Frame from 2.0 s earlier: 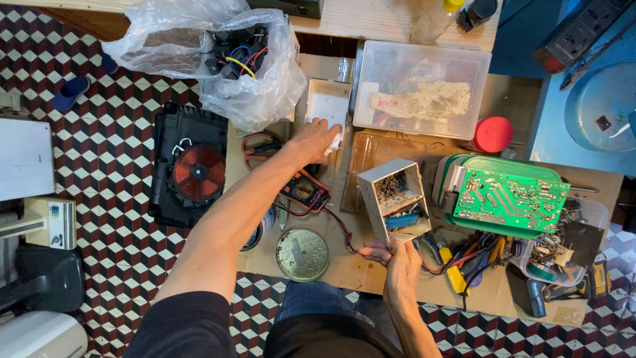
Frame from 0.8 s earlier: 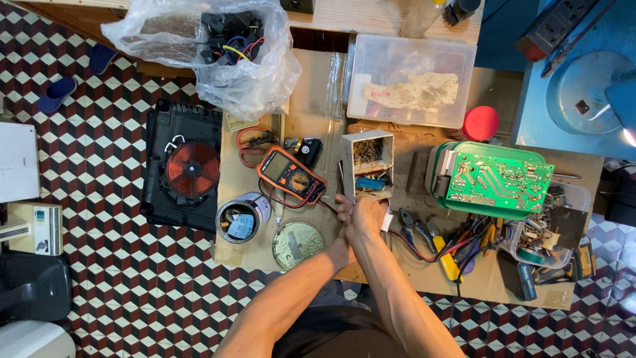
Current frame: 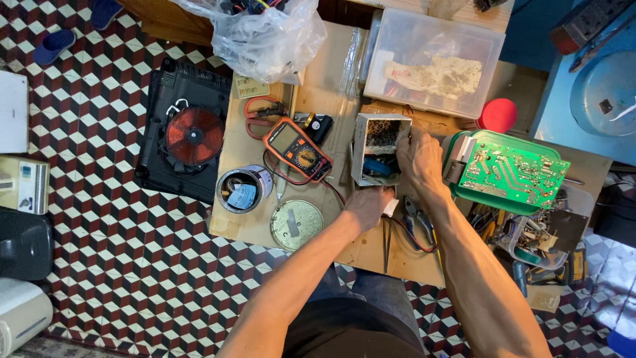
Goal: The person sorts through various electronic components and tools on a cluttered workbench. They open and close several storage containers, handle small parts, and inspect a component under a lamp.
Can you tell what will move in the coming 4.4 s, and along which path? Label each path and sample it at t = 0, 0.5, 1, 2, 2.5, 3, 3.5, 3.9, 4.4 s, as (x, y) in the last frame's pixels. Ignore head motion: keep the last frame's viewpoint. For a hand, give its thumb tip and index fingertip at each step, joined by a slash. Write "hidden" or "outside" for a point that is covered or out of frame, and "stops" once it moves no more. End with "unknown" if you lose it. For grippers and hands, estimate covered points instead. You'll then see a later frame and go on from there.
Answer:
white divided parts box: (382, 150) (387, 143) (390, 147) (367, 181) stops
crumpled white tissue: (391, 207) (389, 208) (358, 212) (330, 208) (374, 219) (380, 224) (364, 200) (403, 146) (395, 143)
shallow white tray: (356, 173) (372, 177) (381, 194) hidden hidden hidden hidden hidden hidden
left hand: (375, 211)/(383, 199) (373, 207)/(383, 196) (366, 212)/(358, 199) (339, 199)/(336, 194) (376, 229)/(373, 204) (354, 228)/(349, 195) (340, 202)/(331, 171) (354, 162)/(357, 144) (352, 182)/(352, 156)
right hand: (405, 135)/(407, 135) (409, 142)/(415, 136) (410, 151)/(417, 150) (387, 208)/(394, 190) (369, 227)/(361, 222) (381, 224)/(378, 217) (365, 211)/(372, 201) (402, 161)/(411, 150) (401, 144)/(404, 142)

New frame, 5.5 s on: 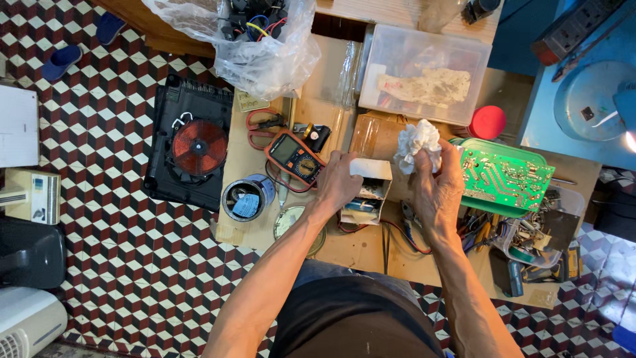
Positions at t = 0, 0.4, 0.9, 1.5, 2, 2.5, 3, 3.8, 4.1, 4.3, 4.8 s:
white divided parts box: (367, 192) (372, 183) (390, 151) stops
crumpled white tissue: (418, 145) (408, 173) (260, 206) (247, 168) stops
clear plastic box with torn label: (424, 75) (424, 75) (424, 75) (424, 75) (424, 75) (409, 60) (381, 55) (394, 26) (370, 83) (349, 101) (323, 101)
yellow compartment case with hinged lid: hidden hidden hidden hidden hidden (480, 36) (480, 36) (467, 25) (465, 11) outside outside
left hand: (354, 174)/(353, 152) (359, 192)/(347, 179) (394, 185)/(385, 171) (349, 193)/(343, 178) (385, 86)/(378, 84) (356, 78)/(354, 78) (314, 88)/(321, 89) (315, 74)/(328, 73) (296, 112)/(310, 108) (278, 123)/(294, 120) (254, 113)/(268, 116)
right hand: (417, 153)/(425, 141) (419, 181)/(427, 169) (277, 215)/(272, 204) (272, 197)/(267, 170) (391, 167)/(402, 156) (393, 175)/(402, 163) (448, 110)/(437, 104) (419, 50)/(416, 54) (417, 68)/(424, 74) (469, 54)/(483, 63) (481, 61)/(486, 60)

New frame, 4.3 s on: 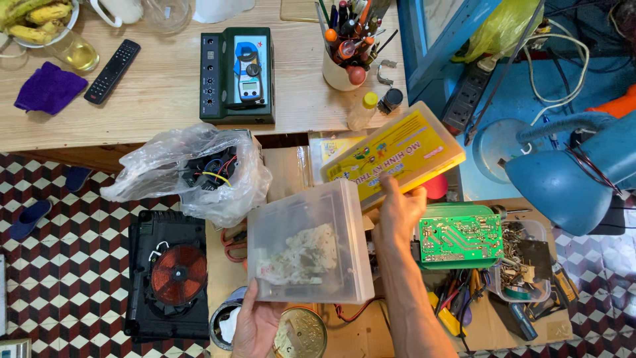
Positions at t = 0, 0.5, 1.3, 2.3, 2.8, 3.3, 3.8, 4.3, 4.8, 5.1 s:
clear plastic box with torn label: (308, 244) (285, 254) (344, 170) (343, 158) stops
yellow compartment case with hinged lid: (393, 156) (389, 178) (346, 256) (362, 161) (395, 200) (530, 267) (635, 298) outside (515, 301) (484, 291)
small clear bottle with yellow cap: (362, 111) (362, 111) (362, 111) (362, 111) (397, 80) (500, 77) (521, 62) hidden hidden hidden
left hand: (252, 283)/(266, 269) (227, 287)/(241, 277) (302, 234)/(308, 227) (341, 129)/(321, 106) (412, 96)/(399, 78) (506, 99)/(491, 79) (526, 85)/(518, 51) (438, 235)/(415, 209) (408, 290)/(384, 262) (402, 288)/(396, 279)
right hand: (387, 175)/(402, 175) (399, 182)/(403, 172) (355, 249)/(343, 238) (379, 212)/(368, 198) (429, 255)/(425, 239) (506, 295)/(504, 274) (569, 328)/(560, 302) (555, 337)/(540, 305) (485, 283)/(457, 277) (492, 261)/(485, 262)

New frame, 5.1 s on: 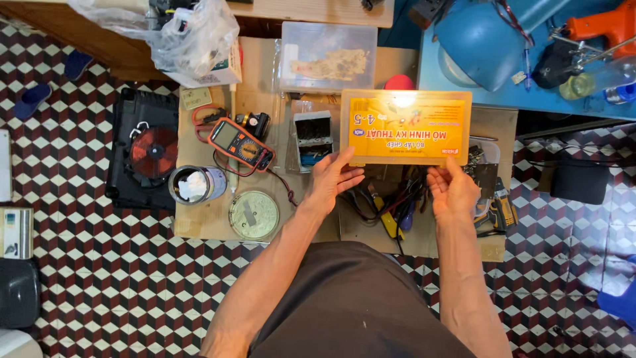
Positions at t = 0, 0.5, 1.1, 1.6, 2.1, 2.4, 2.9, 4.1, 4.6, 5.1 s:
yellow compartment case with hinged lid: (405, 127) (412, 129) (421, 179) (409, 182) (400, 185) (370, 175) (419, 103) (419, 112) (426, 112) (425, 123)
left hand: (349, 153)/(350, 155) (356, 155)/(357, 148) (348, 166)/(350, 160) (360, 152)/(358, 150) (357, 167)/(351, 170) (317, 172)/(317, 162) (378, 127)/(373, 128) (386, 172)/(387, 127) (394, 152)/(405, 113) (409, 95)/(422, 79)
right hand: (450, 158)/(446, 164) (450, 161)/(443, 161) (452, 170)/(436, 160) (434, 161)/(419, 151) (413, 159)/(401, 149) (437, 160)/(430, 151) (467, 137)/(464, 125) (465, 143)/(472, 134) (504, 141)/(489, 137) (468, 146)/(465, 136)

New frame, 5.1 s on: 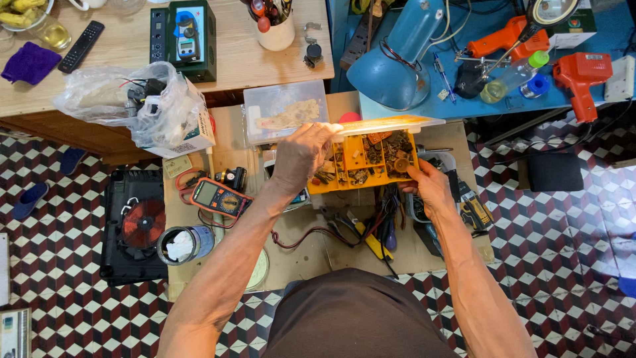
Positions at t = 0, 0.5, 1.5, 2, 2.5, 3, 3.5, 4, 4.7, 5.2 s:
yellow compartment case with hinged lid: (363, 159) (330, 244) (251, 235) (269, 218) (257, 221) (235, 215) (240, 166) (248, 171) (262, 242) (267, 254)
left hand: (333, 142)/(338, 129) (251, 201)/(245, 193) (194, 218)/(207, 211) (216, 199)/(226, 197) (202, 199)/(213, 200) (173, 186)/(189, 186) (168, 142)/(185, 137) (172, 153)/(190, 150) (194, 219)/(211, 218) (203, 226)/(217, 230)
right hand: (410, 168)/(407, 159) (392, 249)/(386, 229) (304, 235)/(304, 222) (315, 228)/(313, 218) (308, 228)/(303, 222) (294, 224)/(291, 212) (300, 214)/(303, 197) (291, 245)/(291, 230) (313, 247)/(314, 237) (322, 253)/(320, 247)

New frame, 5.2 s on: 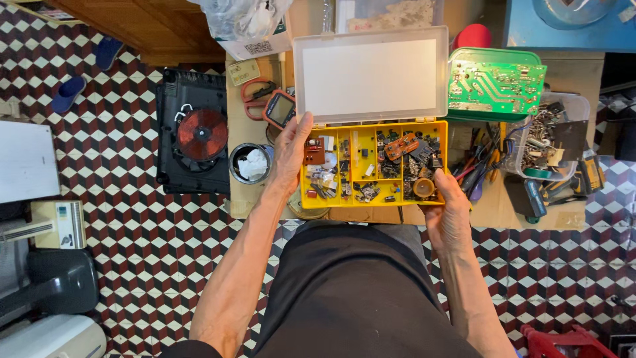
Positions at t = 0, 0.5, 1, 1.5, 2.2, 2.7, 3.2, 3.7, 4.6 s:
yellow compartment case with hinged lid: (374, 164) (372, 173) (371, 181) (371, 146) (378, 119) (397, 123) (405, 104) (407, 96) (415, 110)
small orange-brown circuit board: (401, 146) (401, 146) (401, 146) (401, 146) (401, 146) (401, 146) (401, 146) (401, 146) (473, 80)
left hand: (307, 116)/(317, 124) (308, 125)/(319, 119) (303, 154)/(315, 126) (321, 149)/(309, 110) (330, 175)/(307, 87) (322, 39)/(326, 44) (336, 41)/(342, 47) (343, 38)/(347, 34) (354, 52)/(359, 58)
right hand: (442, 176)/(432, 168) (445, 176)/(433, 170) (446, 171)/(428, 164) (442, 160)/(423, 147) (466, 131)/(443, 125) (483, 146)/(464, 134) (487, 119)/(470, 103) (479, 110)/(473, 95) (450, 106)/(487, 74)

